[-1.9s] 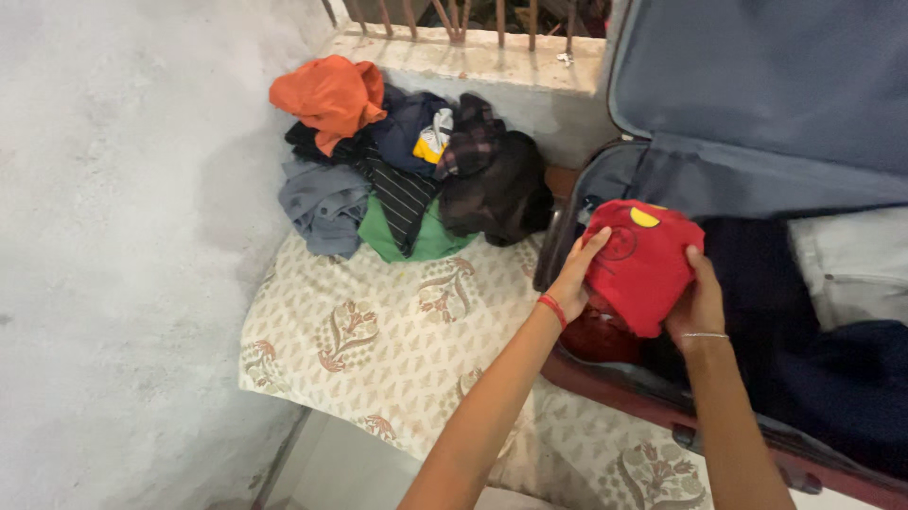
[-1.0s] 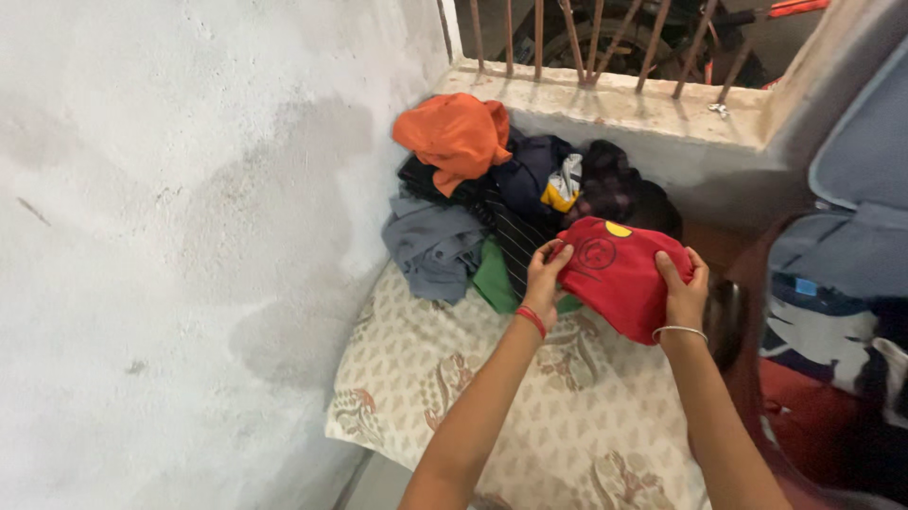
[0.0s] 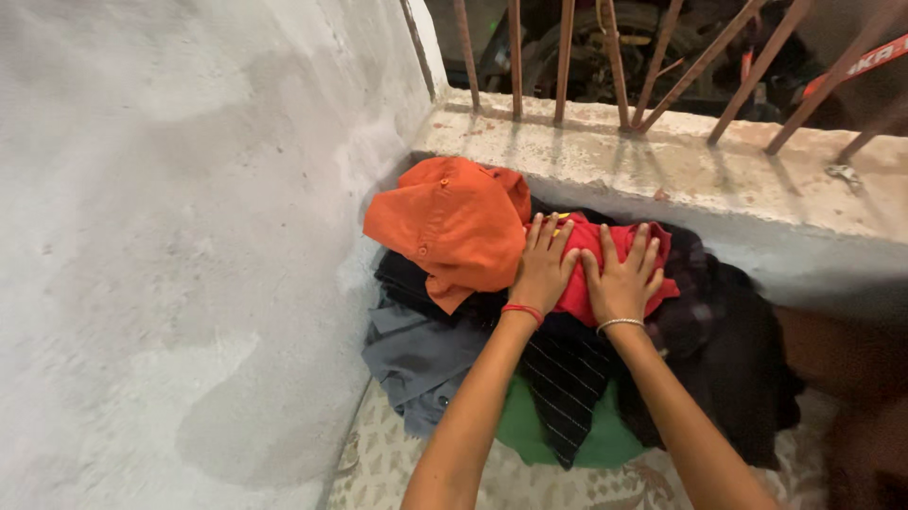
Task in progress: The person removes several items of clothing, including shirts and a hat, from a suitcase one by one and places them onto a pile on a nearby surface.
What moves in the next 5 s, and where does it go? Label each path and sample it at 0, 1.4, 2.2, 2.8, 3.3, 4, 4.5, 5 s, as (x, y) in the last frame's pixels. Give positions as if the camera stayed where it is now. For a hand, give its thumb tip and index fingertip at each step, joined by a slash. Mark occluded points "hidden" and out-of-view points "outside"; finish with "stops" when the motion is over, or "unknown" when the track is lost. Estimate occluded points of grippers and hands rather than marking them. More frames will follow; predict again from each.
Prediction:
red T-shirt with smiley print: (593, 264) (581, 242) stops
left hand: (577, 249)/(570, 218) (690, 374)/(690, 334) outside outside outside outside/(800, 501) outside outside/(812, 470)
right hand: (583, 255)/(604, 227) (684, 365)/(716, 321) (907, 504)/outside outside outside outside outside outside

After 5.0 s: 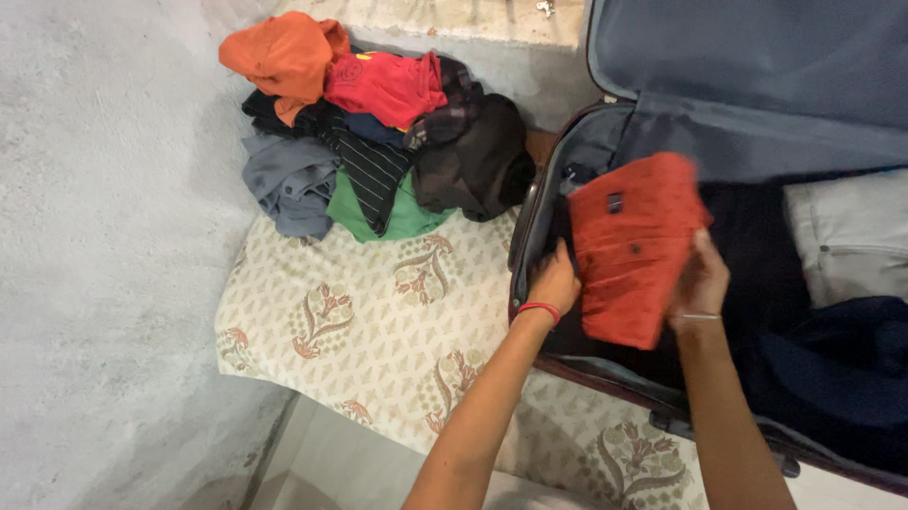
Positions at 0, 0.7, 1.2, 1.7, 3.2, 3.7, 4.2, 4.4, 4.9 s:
orange-red dotted button shirt: (636, 249) (638, 255) (645, 253) (656, 269) (641, 273) (596, 218) (615, 240) (613, 238) (623, 234)
left hand: (577, 280)/(557, 242) (594, 252)/(588, 241) (588, 245)/(599, 219) (596, 267)/(600, 258) (628, 307)/(622, 243) (571, 225)/(578, 220) (578, 231)/(587, 228) (580, 232)/(592, 230) (593, 238)/(599, 234)
right hand: (701, 239)/(678, 219) (689, 227)/(704, 221) (701, 232)/(706, 225) (743, 246)/(751, 232) (681, 244)/(654, 235) (587, 303)/(587, 281) (675, 234)/(656, 219) (660, 234)/(628, 223) (667, 240)/(655, 224)

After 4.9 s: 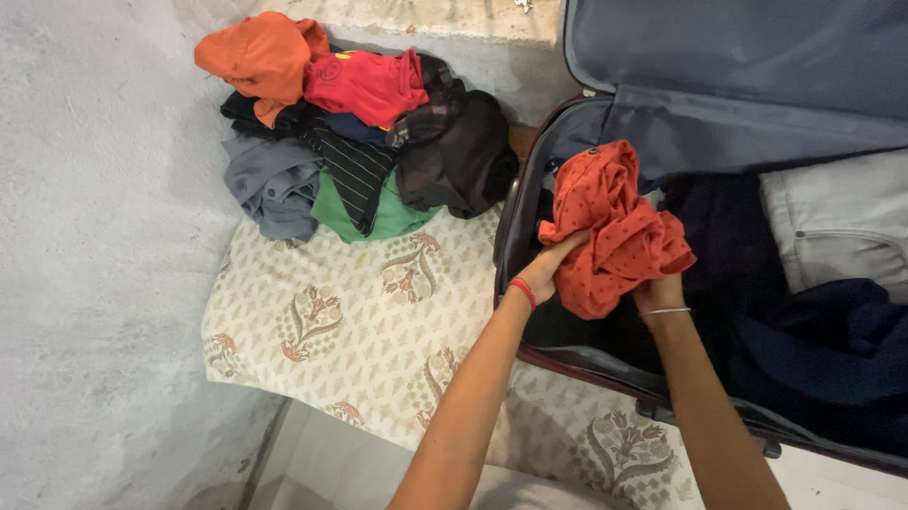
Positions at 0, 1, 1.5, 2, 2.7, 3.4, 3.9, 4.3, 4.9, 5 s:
orange-red dotted button shirt: (611, 229) (636, 206) (628, 189) (474, 162) (347, 122) (363, 152) (389, 185) (386, 180) (368, 171) (368, 171)
left hand: (582, 234)/(589, 230) (583, 200)/(577, 185) (547, 180)/(549, 170) (413, 167)/(421, 158) (302, 135)/(305, 123) (351, 164)/(343, 139) (391, 197)/(385, 172) (386, 189)/(378, 167) (385, 204)/(378, 172) (388, 208)/(381, 176)
right hand: (656, 234)/(643, 219) (650, 250)/(671, 212) (661, 229)/(667, 196) (513, 189)/(525, 155) (391, 141)/(398, 115) (388, 167)/(390, 139) (402, 195)/(410, 173) (404, 189)/(409, 168) (400, 200)/(408, 174) (402, 205)/(410, 178)

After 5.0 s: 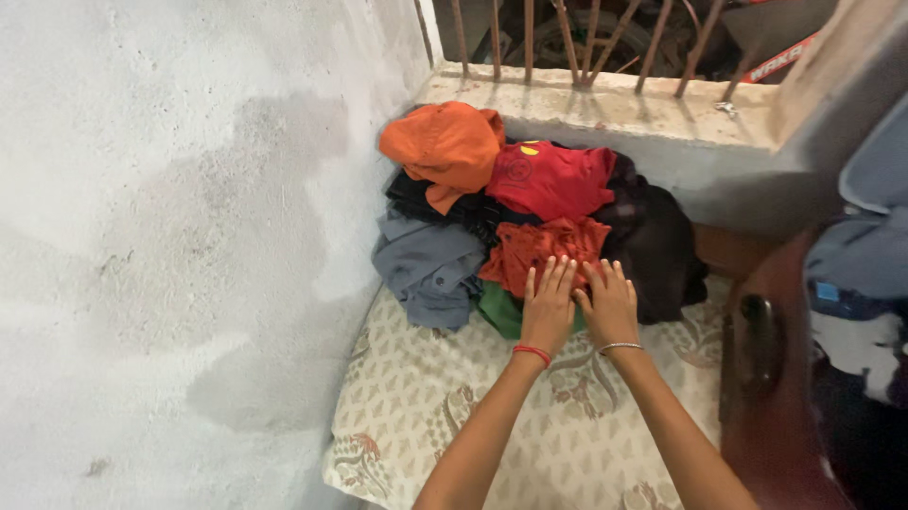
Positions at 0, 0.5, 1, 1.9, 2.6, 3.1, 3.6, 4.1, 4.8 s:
navy and white printed T-shirt: (856, 337) (856, 337) (856, 337) (856, 337) (856, 337) (845, 330) (845, 343) (895, 371) (871, 388)
left hand: (572, 297)/(571, 262) (631, 322)/(634, 288) (744, 339)/(754, 303) (808, 371)/(809, 337) (770, 383)/(760, 345) (778, 380)/(766, 340) (717, 324)/(710, 326) (761, 320)/(768, 337) (801, 324)/(800, 330)
right hand: (577, 291)/(588, 264) (633, 313)/(645, 282) (747, 330)/(764, 294) (824, 364)/(840, 336) (757, 355)/(773, 315) (808, 360)/(797, 344) (849, 341)/(850, 327) (906, 358)/(870, 348) (837, 360)/(825, 349)

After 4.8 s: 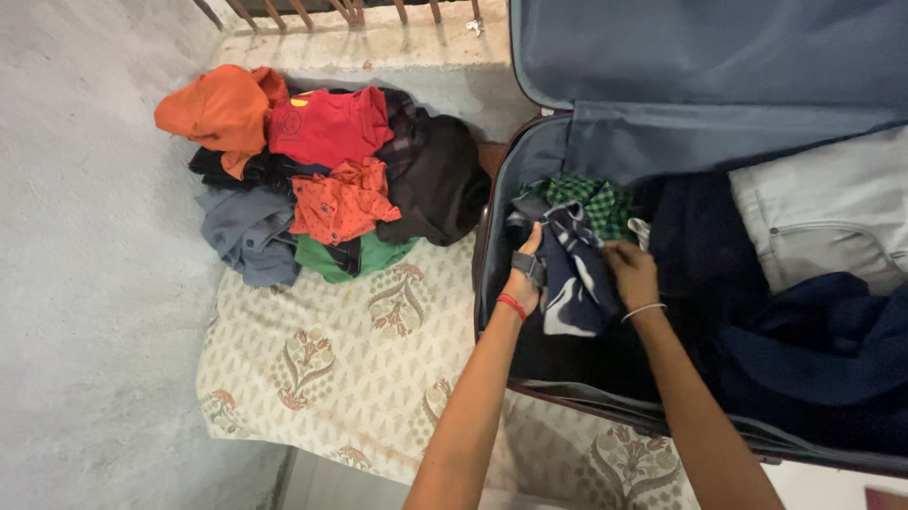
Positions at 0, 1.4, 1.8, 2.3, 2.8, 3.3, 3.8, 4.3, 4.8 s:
navy and white printed T-shirt: (570, 272) (613, 239) (574, 244) (634, 231) (653, 247) (637, 256) (586, 238) (586, 237) (579, 232)
left hand: (536, 227)/(559, 231) (562, 212)/(556, 206) (537, 173)/(547, 170) (570, 263)/(556, 219) (540, 234)/(532, 200) (581, 247)/(583, 237) (541, 234)/(563, 227) (538, 239)/(568, 235) (522, 221)/(562, 221)
right hand: (609, 253)/(606, 244) (664, 230)/(662, 225) (647, 226)/(685, 195) (681, 216)/(657, 204) (764, 235)/(729, 207) (700, 238)/(667, 224) (631, 238)/(594, 240) (642, 233)/(623, 225) (651, 230)/(636, 219)

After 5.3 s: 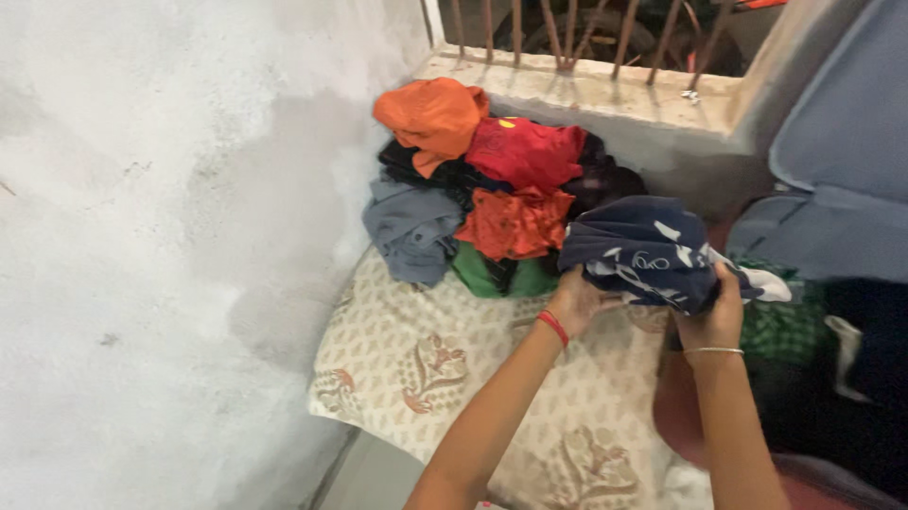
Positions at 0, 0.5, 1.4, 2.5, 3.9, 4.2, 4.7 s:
navy and white printed T-shirt: (645, 254) (533, 217) (501, 193) (504, 199) (489, 197) stops
left hand: (586, 254)/(619, 255) (485, 226)/(493, 219) (488, 201)/(485, 177) (498, 214)/(492, 187) (640, 286)/(655, 244) (707, 307)/(734, 267) (719, 345)/(733, 314)
right hand: (720, 264)/(699, 248) (594, 222)/(582, 218) (500, 231)/(506, 196) (510, 234)/(516, 202) (642, 283)/(660, 245) (710, 305)/(734, 267) (740, 363)/(752, 334)

